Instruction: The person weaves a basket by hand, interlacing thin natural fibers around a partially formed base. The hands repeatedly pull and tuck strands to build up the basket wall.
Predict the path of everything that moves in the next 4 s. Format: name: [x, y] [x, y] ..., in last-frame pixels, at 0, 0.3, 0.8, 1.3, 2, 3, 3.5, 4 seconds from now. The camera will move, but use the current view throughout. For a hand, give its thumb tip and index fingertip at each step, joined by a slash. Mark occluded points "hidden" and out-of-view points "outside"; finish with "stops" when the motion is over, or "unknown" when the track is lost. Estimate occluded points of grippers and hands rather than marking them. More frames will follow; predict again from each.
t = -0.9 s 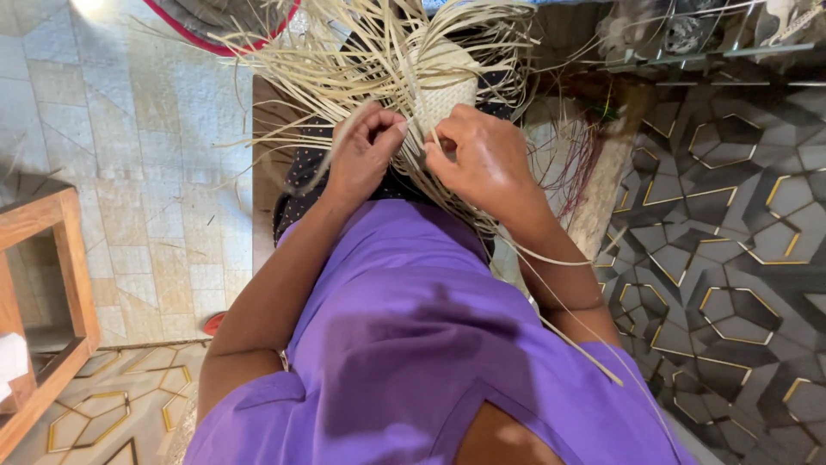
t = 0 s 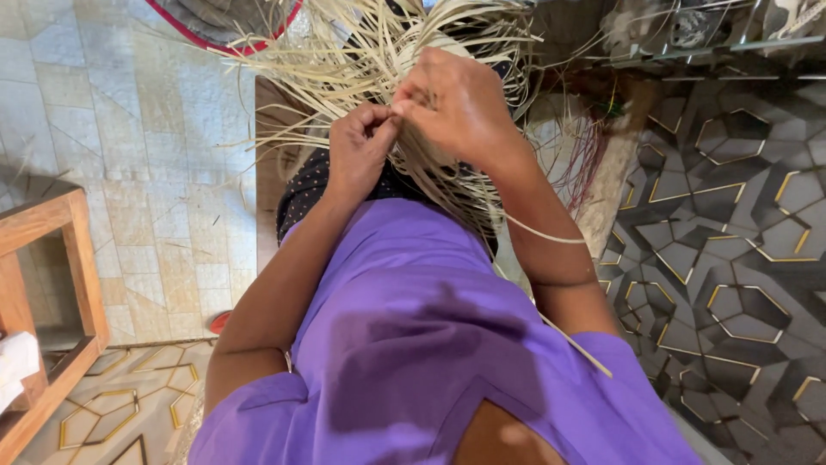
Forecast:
partly woven straw basket: [416, 80] [419, 81] [426, 92] [425, 85] [417, 87] [418, 87] [428, 86] [436, 90]
left hand: [399, 115]/[401, 121] [399, 122]/[399, 131] [402, 118]/[396, 135] [406, 120]/[401, 132] [401, 121]/[402, 123] [402, 112]/[399, 126] [408, 111]/[401, 130] [417, 113]/[409, 129]
right hand: [398, 104]/[411, 107] [397, 111]/[412, 105] [426, 142]/[468, 162] [415, 130]/[423, 139] [407, 105]/[421, 108] [388, 83]/[395, 82] [448, 142]/[455, 145] [436, 171]/[465, 181]

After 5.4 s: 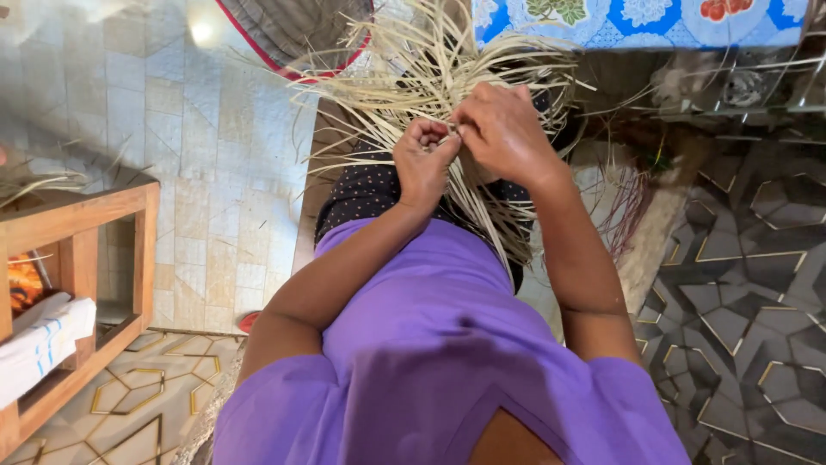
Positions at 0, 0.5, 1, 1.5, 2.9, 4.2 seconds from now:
partly woven straw basket: [454, 103] [481, 116] [481, 123] [473, 122] [462, 116] [479, 118]
left hand: [456, 139]/[448, 133] [473, 121]/[420, 148] [470, 132]/[465, 152] [418, 164]/[419, 178] [439, 146]/[439, 160] [455, 152]/[457, 157]
right hand: [460, 125]/[460, 130] [352, 187]/[365, 189] [329, 247]/[335, 256] [513, 91]/[506, 106] [441, 122]/[449, 126] [467, 161]/[478, 170]

